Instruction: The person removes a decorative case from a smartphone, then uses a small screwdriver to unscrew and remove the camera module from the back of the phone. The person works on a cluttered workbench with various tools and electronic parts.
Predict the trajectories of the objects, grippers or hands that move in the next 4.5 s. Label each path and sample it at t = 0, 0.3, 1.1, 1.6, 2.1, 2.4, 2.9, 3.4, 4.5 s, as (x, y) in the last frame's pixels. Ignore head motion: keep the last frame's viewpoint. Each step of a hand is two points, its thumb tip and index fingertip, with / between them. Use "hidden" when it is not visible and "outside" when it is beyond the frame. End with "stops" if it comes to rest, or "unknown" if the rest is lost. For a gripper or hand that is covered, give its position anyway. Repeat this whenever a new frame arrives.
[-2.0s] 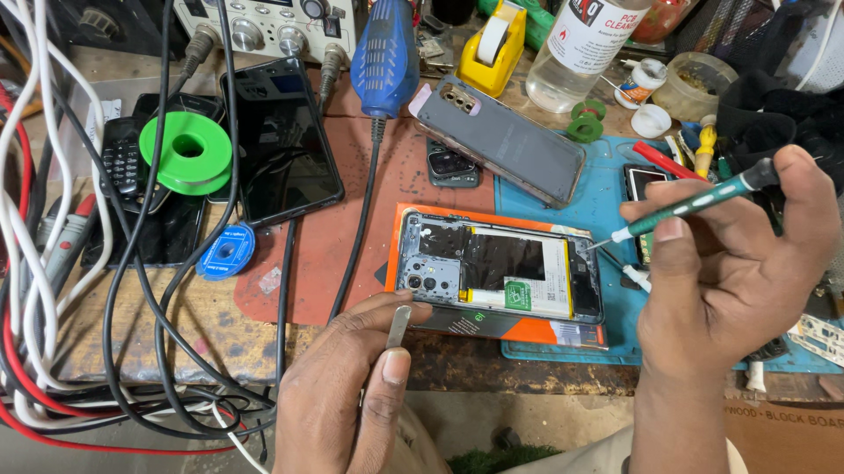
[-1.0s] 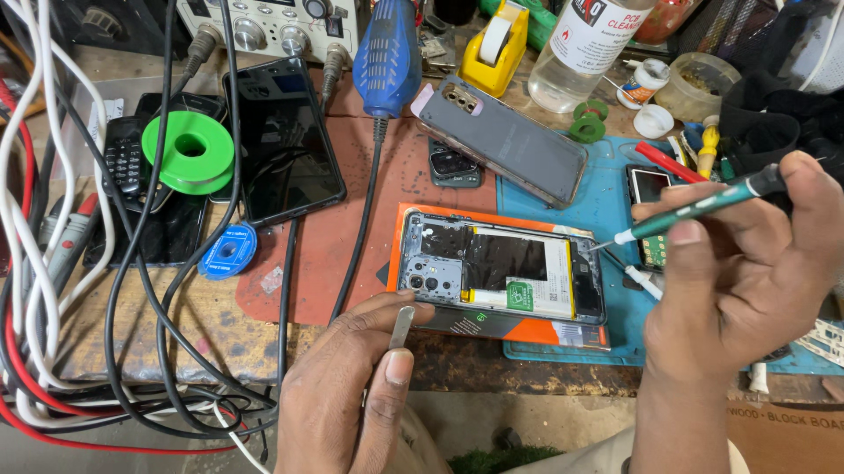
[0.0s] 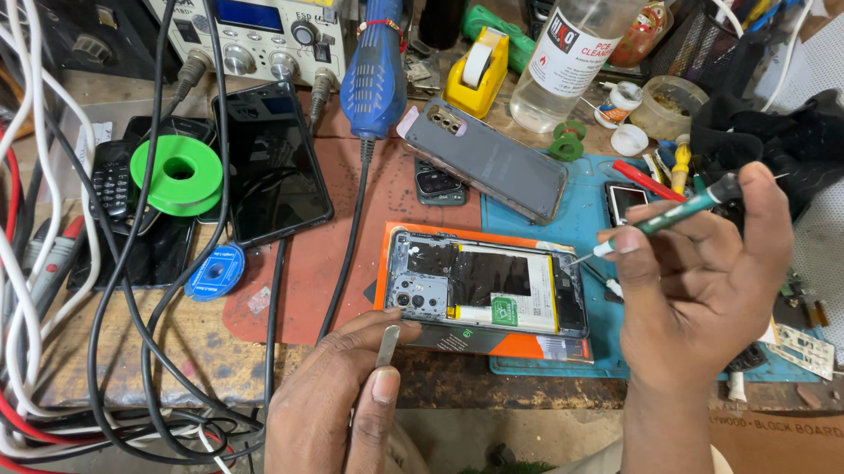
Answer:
green precision screwdriver: (662, 221) (671, 230) (667, 236) (670, 232) (668, 234) (676, 235) (676, 234) (677, 237) (669, 229)
left hand: (385, 363)/(391, 367) (385, 361)/(393, 370) (384, 362)/(391, 372) (384, 363)/(392, 371) (385, 362)/(392, 372) (385, 364)/(393, 371) (386, 365)/(393, 368) (393, 362)/(400, 359) (399, 362)/(407, 352)
right hand: (637, 249)/(747, 208) (652, 255)/(760, 210) (643, 251)/(732, 224) (654, 248)/(750, 211) (663, 255)/(744, 224) (660, 252)/(745, 218) (657, 255)/(748, 218) (665, 253)/(754, 216) (635, 245)/(763, 192)

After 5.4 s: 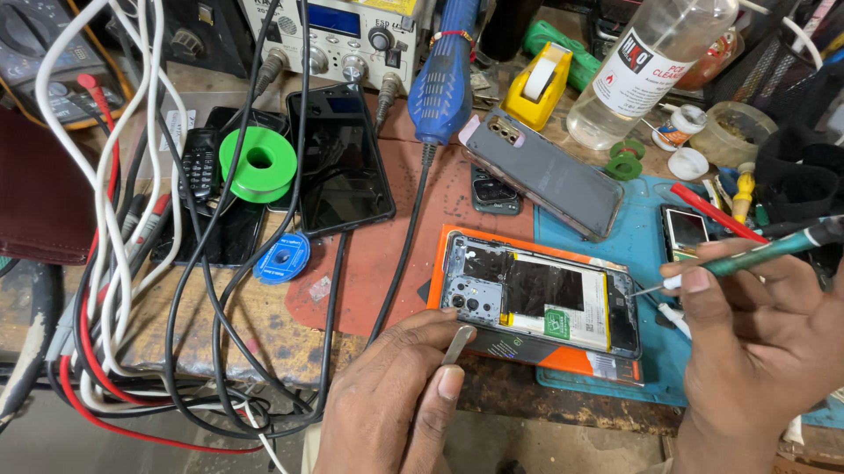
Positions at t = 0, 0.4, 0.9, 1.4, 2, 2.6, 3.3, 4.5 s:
green precision screwdriver: (738, 262) (744, 275) (743, 276) (740, 276) (747, 281) (746, 278) (748, 282) (764, 303)
left hand: (455, 368)/(456, 351) (453, 366)/(455, 350) (452, 364)/(453, 356) (449, 365)/(451, 353) (443, 362)/(445, 358) (450, 364)/(452, 351) (451, 364)/(453, 353) (447, 364)/(446, 367)
right hand: (697, 282)/(761, 256) (715, 290)/(754, 269) (711, 288)/(827, 252) (719, 281)/(816, 250) (718, 275)/(824, 252) (738, 299)/(834, 258) (729, 299)/(784, 287) (737, 306)/(753, 284)

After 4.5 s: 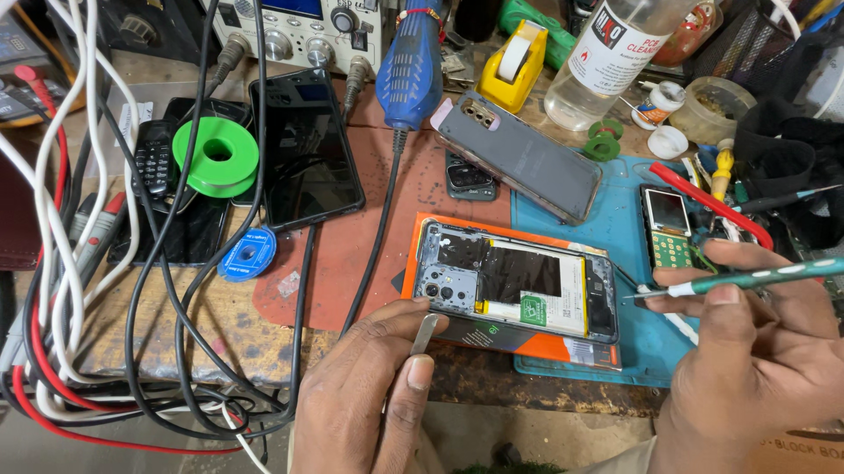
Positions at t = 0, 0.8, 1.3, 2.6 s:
green precision screwdriver: (741, 279) (728, 281) (715, 300) (703, 269)
metal tweezers: (415, 352) (418, 349) (416, 347) (296, 311)
opened smartphone with exposed battery: (516, 282) (522, 292) (520, 294) (502, 269)
left hand: (424, 354)/(425, 357) (424, 351)/(428, 343) (425, 348)/(424, 344) (310, 308)/(299, 287)
right hand: (715, 283)/(731, 260) (692, 289)/(800, 249) (664, 306)/(785, 258) (674, 282)/(798, 260)

